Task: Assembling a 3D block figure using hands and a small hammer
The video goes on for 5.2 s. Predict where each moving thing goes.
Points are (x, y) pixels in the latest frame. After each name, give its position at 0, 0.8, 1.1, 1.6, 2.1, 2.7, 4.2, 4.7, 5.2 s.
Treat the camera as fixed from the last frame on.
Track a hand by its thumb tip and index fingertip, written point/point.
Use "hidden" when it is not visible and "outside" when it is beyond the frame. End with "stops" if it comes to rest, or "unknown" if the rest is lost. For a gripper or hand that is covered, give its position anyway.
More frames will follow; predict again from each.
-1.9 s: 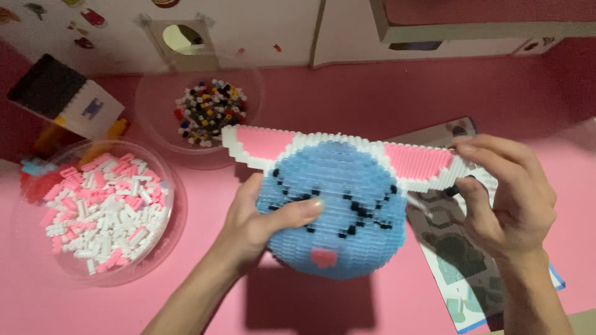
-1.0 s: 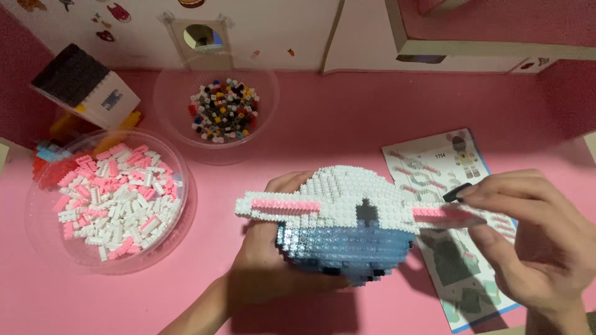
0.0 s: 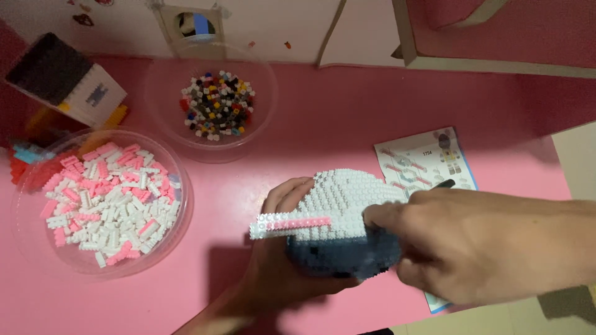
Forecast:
blue and white block figure head with pink ears: (346, 223) (365, 239) (374, 244) (363, 227) (345, 221) (344, 224) (346, 225) (344, 225) (350, 225)
left hand: (357, 274)/(313, 182) (381, 285)/(336, 226) (384, 281)/(336, 206) (369, 289)/(328, 185) (356, 270)/(311, 176) (364, 259)/(299, 189) (364, 247)/(306, 201) (365, 246)/(301, 200) (385, 278)/(297, 188)
right hand: (407, 264)/(409, 259) (430, 244)/(387, 204) (443, 253)/(367, 245) (452, 277)/(438, 272) (402, 275)/(394, 265) (410, 275)/(409, 260) (425, 279)/(416, 267) (422, 279)/(415, 258) (427, 237)/(379, 219)

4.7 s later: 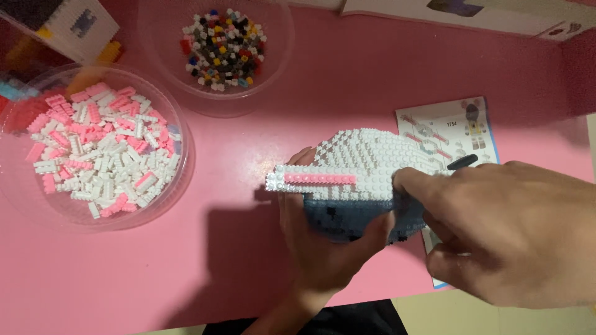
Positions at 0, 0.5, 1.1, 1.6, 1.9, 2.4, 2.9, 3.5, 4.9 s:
blue and white block figure head with pink ears: (365, 188) (371, 188) (378, 151) (382, 146) (383, 145) (381, 145) (381, 143) (383, 152) (387, 151)
left hand: (387, 212)/(318, 157) (405, 249)/(313, 143) (409, 159)/(322, 154) (415, 145)/(336, 145) (421, 143)/(357, 124) (414, 142)/(346, 140) (414, 144)/(354, 125) (415, 157)/(352, 115) (409, 178)/(341, 143)
right hand: (443, 253)/(438, 230) (454, 209)/(398, 187) (430, 116)/(388, 105) (434, 104)/(396, 92) (413, 99)/(400, 90) (408, 91)/(398, 93) (406, 91)/(398, 100) (408, 108)/(396, 110) (545, 123)/(529, 117)

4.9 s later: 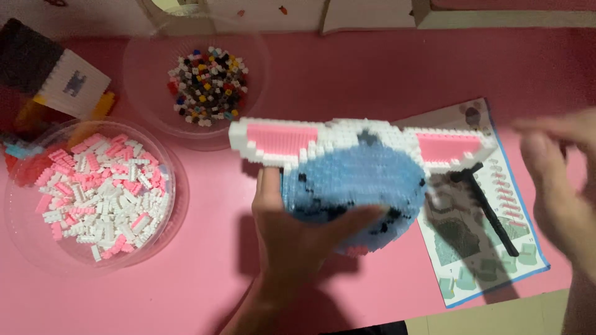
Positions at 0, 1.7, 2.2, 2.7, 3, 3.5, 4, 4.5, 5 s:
blue and white block figure head with pink ears: (355, 184) (367, 154) (362, 154) (367, 159) (363, 156) (356, 160) (365, 190) (346, 185) (336, 190)
small black hammer: (485, 206) (568, 208) (479, 200) (535, 199) (584, 199) (388, 186) stops
left hand: (375, 213)/(312, 176) (386, 200)/(323, 128) (389, 198)/(317, 128) (386, 202)/(320, 130) (383, 204)/(318, 126) (373, 190)/(314, 156) (373, 214)/(322, 167) (368, 235)/(300, 157) (363, 235)/(301, 165)
right hand: (534, 135)/(516, 129) (564, 263)/(570, 271) (517, 273)/(505, 241) unknown

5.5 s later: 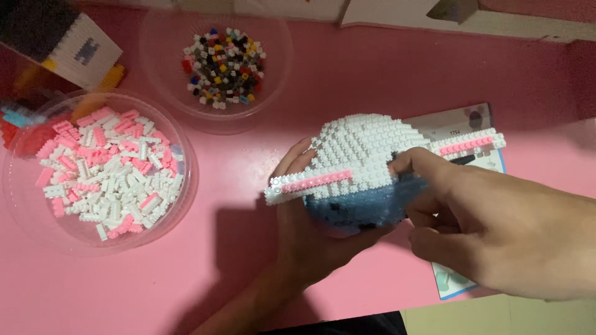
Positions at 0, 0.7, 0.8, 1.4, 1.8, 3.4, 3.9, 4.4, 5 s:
blue and white block figure head with pink ears: (366, 173) (359, 174) (355, 177) (355, 187) (348, 188) (364, 202) (396, 189) (344, 160) (345, 162)
left hand: (394, 220)/(328, 149) (367, 188)/(325, 147) (348, 183)/(338, 173) (382, 207)/(279, 154) (375, 204)/(277, 153) (361, 258)/(314, 167) (378, 248)/(362, 143) (314, 176)/(326, 177) (342, 190)/(352, 192)
right hand: (400, 232)/(384, 201) (415, 234)/(395, 216) (409, 238)/(405, 233) (419, 242)/(374, 224) (408, 250)/(378, 224) (421, 279)/(408, 222) (439, 299)/(413, 245) (403, 234)/(390, 210) (397, 216)/(389, 214)

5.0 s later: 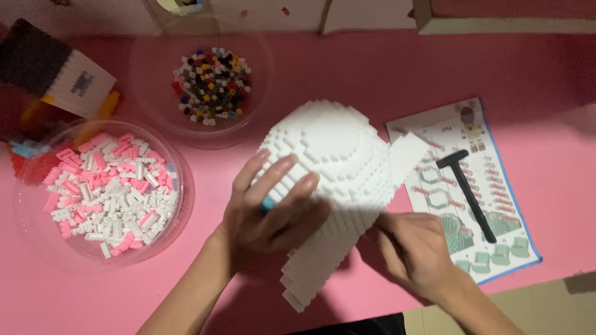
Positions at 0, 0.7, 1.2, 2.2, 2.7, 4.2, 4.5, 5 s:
blue and white block figure head with pink ears: (326, 175) (331, 178) (334, 183) (325, 158) (317, 150) (356, 188) (348, 148) (344, 124)
left hand: (324, 203)/(329, 206) (321, 212)/(325, 219) (303, 204)/(310, 221) (347, 208)/(305, 160) (347, 190)/(289, 184) (362, 232)/(304, 179) (361, 199)/(322, 151) (353, 177)/(300, 138)
right hand: (383, 224)/(375, 222) (370, 242)/(384, 252) (370, 238)/(386, 257) (376, 182)/(371, 142) (396, 164)/(396, 138) (392, 230)/(430, 169) (406, 209)/(436, 163) (486, 228)/(498, 225)

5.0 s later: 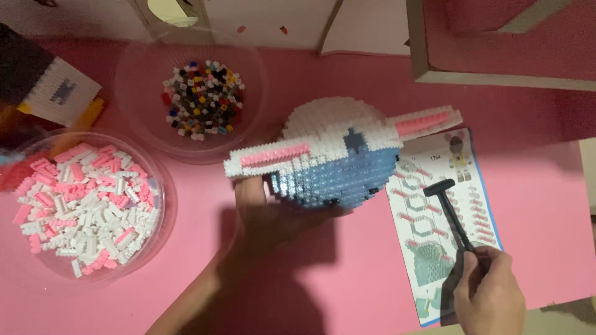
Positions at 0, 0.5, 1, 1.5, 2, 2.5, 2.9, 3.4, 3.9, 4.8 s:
blue and white block figure head with pink ears: (335, 155) (338, 157) (340, 157) (340, 158) (339, 157) (339, 157) (339, 156) (337, 184) (373, 255) (356, 197)
small black hammer: (453, 220) (449, 205) (502, 221) (473, 202) (414, 194) (386, 197) (522, 244) (442, 193) (436, 177) (436, 177)
left hand: (341, 210)/(289, 166) (340, 214)/(294, 183) (339, 213)/(286, 159) (338, 215)/(286, 213) (340, 215)/(295, 212) (337, 217)/(299, 211) (338, 217)/(298, 211) (340, 232)/(298, 198) (366, 300)/(336, 223) (362, 252)/(302, 168)
right hand: (467, 257)/(479, 254) (483, 265)/(455, 270) (474, 286)/(471, 292) (477, 290)/(478, 296) (448, 268)/(445, 286) (434, 268)/(427, 278) (475, 308)/(478, 305) (453, 225)/(451, 237) (472, 218)/(464, 204) (392, 206)/(459, 152)

